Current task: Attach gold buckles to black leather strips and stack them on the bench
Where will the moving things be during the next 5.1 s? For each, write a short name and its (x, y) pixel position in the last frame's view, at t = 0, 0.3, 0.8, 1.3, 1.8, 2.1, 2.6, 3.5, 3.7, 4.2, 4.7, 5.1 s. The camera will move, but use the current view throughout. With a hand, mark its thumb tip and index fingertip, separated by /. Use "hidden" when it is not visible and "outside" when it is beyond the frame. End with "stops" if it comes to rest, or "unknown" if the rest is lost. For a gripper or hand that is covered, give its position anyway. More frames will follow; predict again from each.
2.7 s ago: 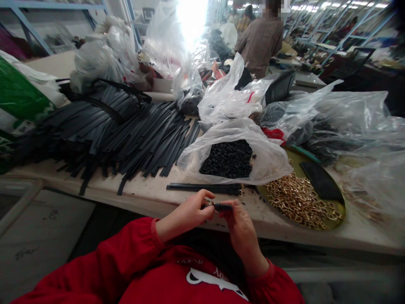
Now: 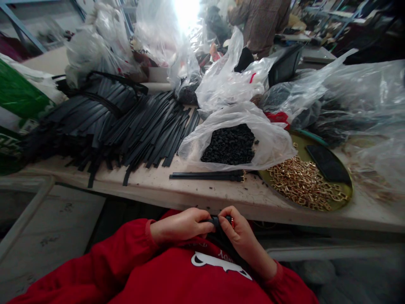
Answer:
black leather strip with gold buckle: (214, 222) (214, 224) (213, 227) (213, 227) (212, 232) (214, 232) (205, 249) (213, 228) (216, 220) (216, 175) (203, 176) hidden
black leather strip: hidden hidden hidden hidden hidden hidden hidden hidden hidden hidden (177, 131) (151, 172)
left hand: (215, 226)/(208, 236) (217, 230)/(214, 240) (215, 235)/(208, 247) (213, 231)/(210, 241) (213, 239)/(209, 248) (214, 237)/(210, 241) (206, 246)/(207, 249) (209, 230)/(206, 239) (214, 221)/(208, 229) (196, 167)/(194, 169) (177, 150)/(174, 148) (194, 181)/(193, 180)
right hand: (220, 219)/(221, 223) (219, 223)/(219, 225) (218, 226)/(217, 228) (220, 225)/(216, 224) (217, 232)/(211, 227) (219, 233)/(216, 227) (217, 246)/(216, 247) (215, 231)/(210, 219) (216, 221)/(211, 209) (229, 178)/(234, 172) (221, 185)/(226, 174) (218, 186)/(215, 181)

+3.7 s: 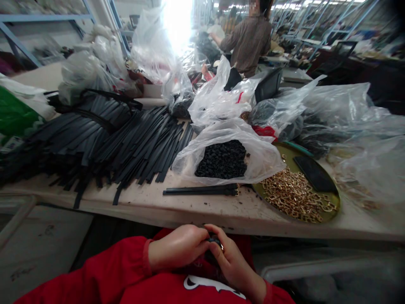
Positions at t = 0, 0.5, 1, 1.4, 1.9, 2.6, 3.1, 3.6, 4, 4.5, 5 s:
black leather strip with gold buckle: (212, 240) (210, 190) (198, 192) hidden hidden hidden hidden hidden hidden hidden hidden
black leather strip: hidden hidden (171, 145) (144, 192) (197, 204) (187, 213) (192, 210) (194, 213) (196, 213) (196, 218) (202, 226)
small black keeper loop: hidden hidden hidden hidden hidden (223, 160) (222, 189) (216, 203) (218, 200) (214, 208) (219, 220)
left hand: (209, 241)/(203, 251) (190, 183)/(188, 184) (171, 165)/(168, 163) (187, 200)/(186, 198) (205, 200)/(208, 205) (203, 193)/(209, 191) (209, 199)/(213, 205) (209, 206)/(211, 215) (210, 207)/(211, 215) (210, 212)/(207, 219) (210, 228)/(208, 240)
right hand: (212, 241)/(206, 228) (223, 192)/(228, 185) (216, 201)/(221, 189) (212, 205)/(210, 198) (217, 181)/(215, 183) (225, 166)/(222, 162) (224, 188)/(225, 191) (220, 203)/(217, 195) (222, 199)/(222, 200) (218, 207)/(218, 210) (219, 220)/(220, 214)

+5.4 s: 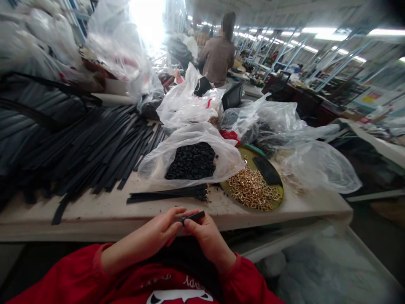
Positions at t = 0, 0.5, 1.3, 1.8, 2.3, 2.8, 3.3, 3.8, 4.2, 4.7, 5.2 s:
black leather strip: (180, 222) (182, 211) (175, 216) (171, 212) (171, 206) (157, 218) (166, 229) (168, 230) (170, 227) (172, 209) (170, 197)
gold buckle: hidden hidden (225, 183) (186, 211) (182, 208) (181, 207) (175, 223) (176, 225) (177, 221) (175, 208) (173, 195)
left hand: (183, 224)/(187, 214) (190, 209)/(188, 219) (184, 217)/(184, 223) (180, 214)/(181, 216) (181, 207)/(179, 213) (178, 213)/(181, 220) (181, 224)/(177, 231) (181, 230)/(175, 235) (176, 227)/(174, 231) (180, 212)/(180, 209) (178, 195)/(179, 200)
right hand: (183, 223)/(184, 218) (237, 178)/(237, 181) (226, 184)/(224, 184) (181, 218)/(180, 207) (181, 211)/(184, 204) (185, 207)/(187, 204) (183, 217)/(180, 223) (179, 225)/(182, 226) (180, 225)/(183, 226) (185, 202)/(184, 209) (199, 170)/(199, 170)

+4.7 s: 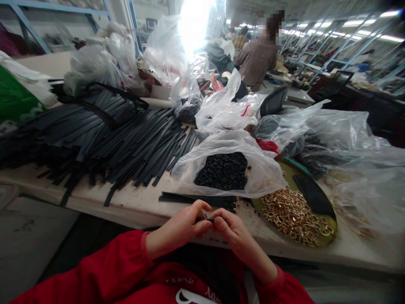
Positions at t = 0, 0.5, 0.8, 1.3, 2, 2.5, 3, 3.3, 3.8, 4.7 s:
black leather strip: (202, 217) (200, 204) (203, 199) (203, 211) (202, 218) (200, 228) (202, 238) (201, 240) (204, 244) (200, 266)
gold buckle: (206, 216) (203, 201) (204, 204) (207, 211) (210, 221) (204, 230) (207, 239) (210, 240) (220, 240) (221, 273)
small black keeper loop: hidden (229, 175) (218, 193) (216, 206) (214, 214) (211, 226) (207, 242) hidden hidden hidden
left hand: (211, 222)/(210, 218) (210, 203)/(209, 208) (213, 198)/(213, 203) (211, 211)/(209, 217) (211, 219)/(213, 225) (204, 235)/(209, 221) (207, 239)/(202, 231) (206, 239)/(204, 236) (205, 251)/(213, 245) (201, 268)/(214, 250)
right hand: (218, 213)/(214, 219) (230, 179)/(229, 179) (221, 195)/(225, 192) (222, 205)/(224, 201) (219, 215)/(214, 217) (213, 225)/(213, 229) (209, 241)/(205, 234) (209, 243)/(215, 244) (210, 237)/(212, 238) (208, 267)/(210, 270)

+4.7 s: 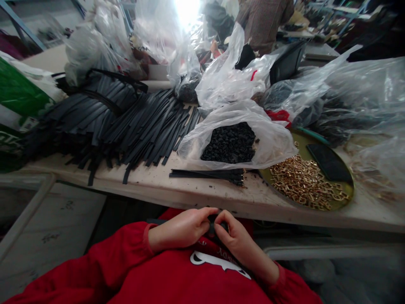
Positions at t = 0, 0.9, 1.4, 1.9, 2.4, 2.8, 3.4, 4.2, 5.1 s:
black leather strip: (209, 225) (211, 217) (218, 172) (204, 172) stops
black leather strip: hidden hidden hidden (164, 127) (180, 188) (201, 200) (193, 194) (193, 208) (200, 190)
gold buckle: (227, 227) hidden hidden (241, 171) (241, 173) hidden hidden hidden hidden
small black keeper loop: hidden hidden hidden hidden hidden hidden (229, 153) (232, 170) (221, 179)
left hand: (209, 225)/(221, 212) (213, 224)/(210, 236) (207, 170)/(205, 169) (162, 143)/(161, 144) (202, 192)/(202, 199) (214, 201)/(216, 205) (209, 179)/(216, 178) (213, 190)/(218, 186) (214, 181)/(214, 189)
right hand: (215, 225)/(218, 227) (218, 221)/(213, 216) (237, 172)/(239, 174) (242, 177)/(245, 173) (223, 186)/(225, 194) (218, 183)/(218, 190) (231, 154)/(230, 155) (234, 167)/(235, 166) (222, 181)/(223, 183)

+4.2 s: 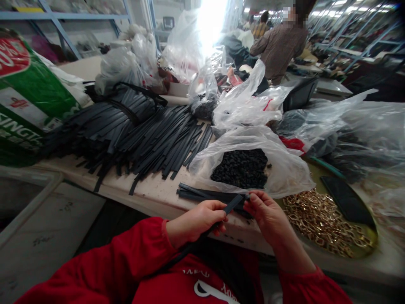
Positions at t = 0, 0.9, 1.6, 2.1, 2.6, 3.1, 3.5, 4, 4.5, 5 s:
black leather strip: (202, 236) (212, 215) (215, 226) (229, 218) (231, 215) (228, 222) (225, 217) (227, 223) (223, 221) (224, 226)
small black keeper loop: (247, 198) (234, 207) (233, 222) hidden hidden hidden hidden hidden hidden hidden
left hand: (227, 218)/(232, 214) (228, 209)/(227, 217) (226, 226)/(222, 235) (237, 224)/(239, 213) (247, 219)/(242, 221) (250, 229)/(243, 227) (241, 224)/(236, 221) (243, 228)/(236, 226) (238, 226)/(232, 224) (240, 231)/(234, 230)
right hand: (251, 196)/(250, 194) (237, 210)/(237, 210) (237, 225)/(236, 219) (239, 221)/(238, 218) (299, 189)/(299, 188) (290, 194)/(299, 187) (309, 194)/(314, 187) (315, 195)/(319, 193) (296, 187)/(292, 186) (299, 186)/(295, 186)

